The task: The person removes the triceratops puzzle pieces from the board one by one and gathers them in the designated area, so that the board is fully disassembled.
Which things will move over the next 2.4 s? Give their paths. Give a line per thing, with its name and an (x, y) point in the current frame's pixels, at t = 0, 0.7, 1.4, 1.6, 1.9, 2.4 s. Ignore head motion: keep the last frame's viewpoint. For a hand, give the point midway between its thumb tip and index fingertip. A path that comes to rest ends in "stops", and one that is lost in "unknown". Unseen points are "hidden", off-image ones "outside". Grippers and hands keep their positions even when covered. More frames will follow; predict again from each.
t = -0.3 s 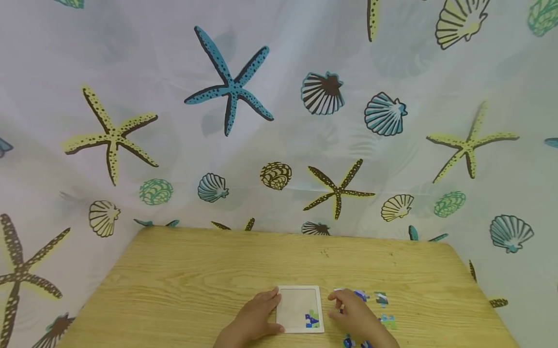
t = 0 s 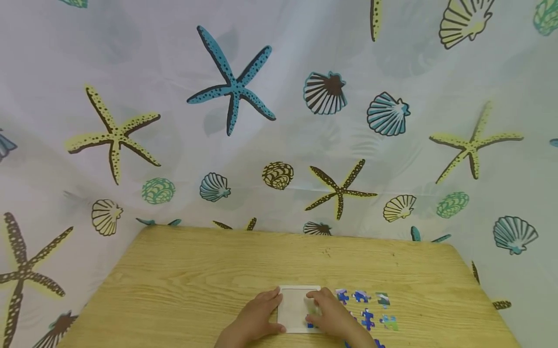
blue and green corner puzzle piece: (310, 324) (312, 318) (312, 320) (312, 320) (313, 319) (370, 318)
right hand: (288, 294) (290, 305) (293, 302) (293, 299) (295, 299) (341, 297)

